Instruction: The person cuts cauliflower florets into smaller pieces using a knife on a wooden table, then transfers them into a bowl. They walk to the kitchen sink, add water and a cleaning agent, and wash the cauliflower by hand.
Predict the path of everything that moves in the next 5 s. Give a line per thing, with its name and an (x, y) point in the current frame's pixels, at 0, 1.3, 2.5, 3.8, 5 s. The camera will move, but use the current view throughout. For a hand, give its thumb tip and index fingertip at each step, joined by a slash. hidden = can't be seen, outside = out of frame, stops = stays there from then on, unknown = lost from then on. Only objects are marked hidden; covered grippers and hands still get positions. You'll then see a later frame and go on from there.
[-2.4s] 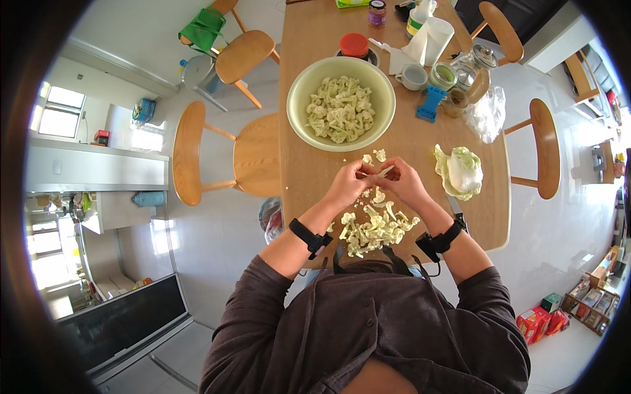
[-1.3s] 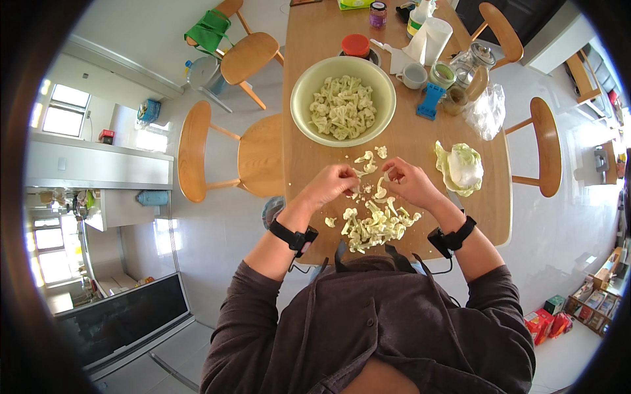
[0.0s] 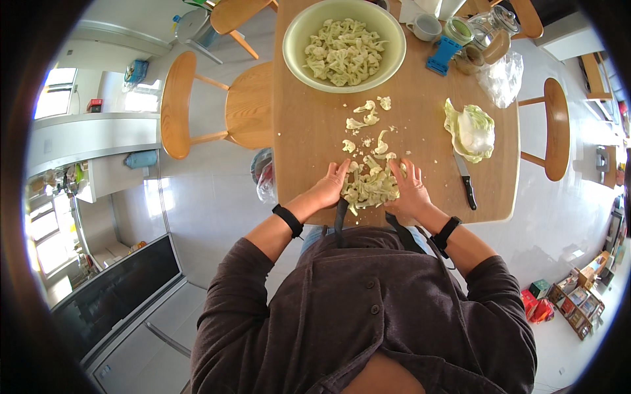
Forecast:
pile of cauliflower florets: (371, 186) (367, 180) (366, 180) (357, 100) hidden
small handful of cauliflower florets: (366, 115) (366, 115) (366, 115) (366, 115) (366, 157)
left hand: (338, 190)/(345, 161) (340, 225)/(336, 171) (334, 202)/(321, 174) (356, 132)/(345, 80) (355, 176)/(357, 136)
right hand: (388, 205)/(392, 161) (385, 206)/(390, 157) (388, 200)/(390, 154) (366, 130)/(369, 83) (382, 167)/(381, 134)

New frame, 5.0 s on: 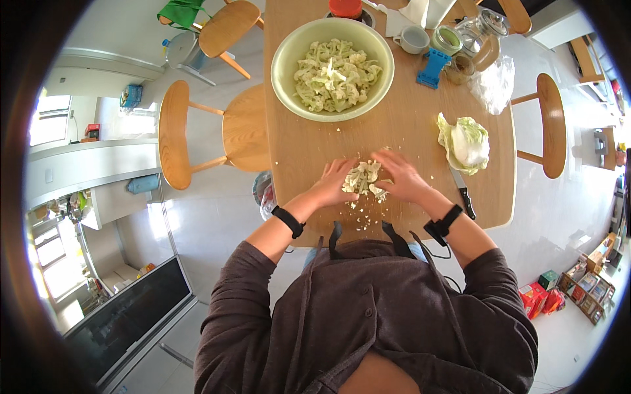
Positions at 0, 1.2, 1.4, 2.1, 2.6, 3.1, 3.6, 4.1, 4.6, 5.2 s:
small handful of cauliflower florets: (363, 178) (327, 84) hidden hidden hidden hidden hidden hidden hidden hidden
cauliflower crumbs: (363, 212) (363, 212) (363, 212) (361, 182) (351, 198) (374, 198) (348, 212) (366, 210) (361, 224) hidden
left hand: (354, 197)/(353, 158) (336, 90)/(324, 77) (323, 100)/(319, 88) (315, 159)/(322, 157) (330, 156)/(325, 138) (352, 209)/(365, 190) (333, 226)/(344, 236) (352, 237)/(364, 237) (357, 229)/(373, 227) (369, 241)/(375, 235)
right hand: (380, 187)/(376, 155) (349, 104)/(361, 68) (377, 113)/(383, 89) (362, 187)/(363, 159) (355, 197)/(349, 175) (384, 207)/(380, 181) (356, 230)/(343, 204) (419, 203)/(420, 177) (365, 241)/(349, 224) (372, 268)/(356, 261)

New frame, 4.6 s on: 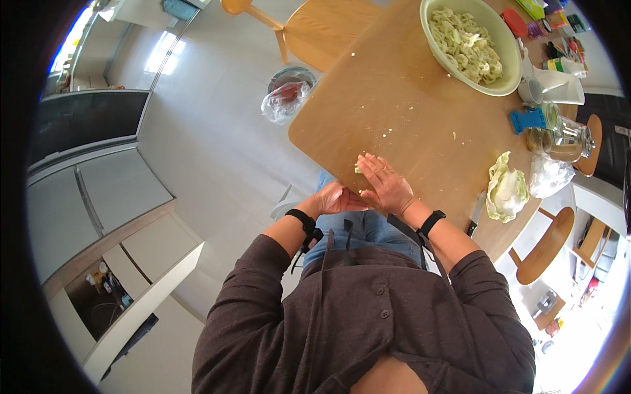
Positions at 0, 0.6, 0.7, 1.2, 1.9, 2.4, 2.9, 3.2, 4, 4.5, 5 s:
pale green plastic bowl: (470, 44) (470, 44) (470, 44) (470, 44) (470, 44) (475, 52) (413, 103) (342, 144) (173, 137) (132, 160) (112, 116)
cauliflower crumbs: (360, 177) hidden hidden hidden (319, 199) (290, 151) (311, 129) (301, 116) hidden hidden hidden
left hand: (355, 178)/(369, 189) (356, 198)/(364, 198) (358, 191)/(368, 190) (356, 191)/(366, 193) (327, 195)/(331, 196) (297, 136)/(318, 143) (326, 111)/(348, 116) (298, 96)/(319, 100) (152, 146)/(159, 142) (123, 188)/(127, 183) (102, 140)/(107, 136)
right hand: (361, 193)/(361, 164) (346, 226)/(336, 206) (351, 217)/(347, 191) (341, 234)/(332, 204) (377, 160)/(377, 144) (482, 94)/(469, 89) (431, 152)/(422, 147) (381, 180)/(375, 175) (206, 136)/(211, 134) (160, 139)/(167, 137) (137, 97)/(142, 97)

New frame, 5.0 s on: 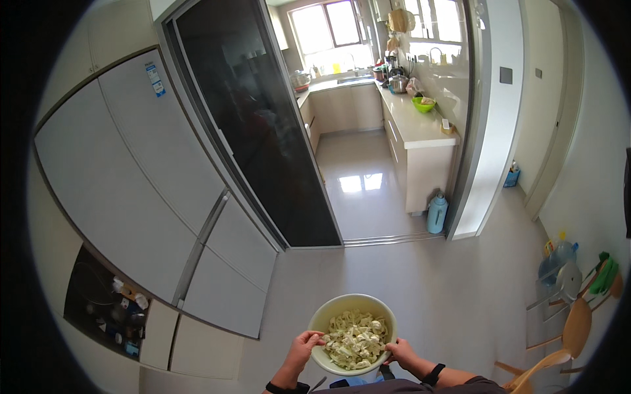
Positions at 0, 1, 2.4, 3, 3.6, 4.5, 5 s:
pale green plastic bowl: (352, 334) (367, 181) (351, 105) (348, 90) (344, 89) (354, 87) (361, 90)
steel bowl of green beans: hidden hidden (355, 84) (355, 84) (355, 84) (372, 96) (382, 98)
left hand: (317, 335)/(322, 335) (350, 176)/(352, 181) (338, 111)/(336, 113) (340, 95)/(341, 96) (335, 91)/(336, 93) (347, 87)/(348, 89) (353, 91)/(354, 93)
right hand: (385, 348)/(384, 344) (391, 190)/(390, 192) (364, 101)/(363, 103) (358, 86)/(359, 88) (360, 80)/(361, 82) (380, 91)/(379, 92) (389, 91)/(388, 93)

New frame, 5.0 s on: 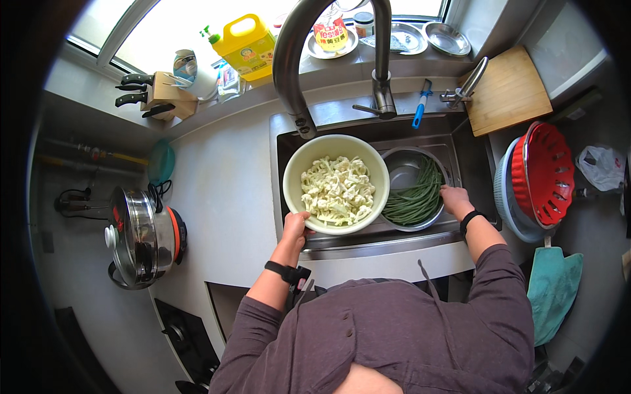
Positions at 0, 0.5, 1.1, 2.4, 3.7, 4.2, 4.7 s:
pale green plastic bowl: (336, 185) (314, 181) (283, 185) stops
steel bowl of green beans: (411, 189) (402, 186) (379, 188) stops
faucet lever handle: (366, 109) (366, 109) (321, 100) (304, 132) stops
left hand: (307, 213)/(310, 211) (289, 202)/(292, 205) (263, 202)/(267, 203) (247, 193)/(268, 195) (208, 363)/(207, 362) outside outside
right hand: (447, 200)/(443, 197) (436, 194)/(435, 190) (321, 128)/(320, 101) (255, 207)/(261, 207) (224, 285)/(237, 290) (226, 379)/(234, 379) outside

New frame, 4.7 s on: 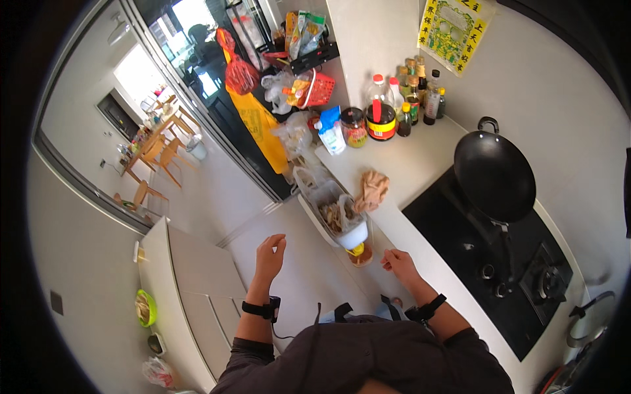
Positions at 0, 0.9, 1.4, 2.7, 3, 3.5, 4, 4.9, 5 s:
tan dishcloth: (372, 189) (395, 219) (440, 235) hidden hidden hidden hidden hidden hidden
blue and white spouted pouch: (331, 131) (333, 128) (318, 135) hidden hidden hidden hidden hidden hidden
left hand: (284, 241)/(284, 237) (327, 137)/(323, 141) (309, 133)/(303, 138) unknown
right hand: (385, 251)/(382, 260) (391, 234)/(392, 226) (391, 268)/(404, 258) outside unknown

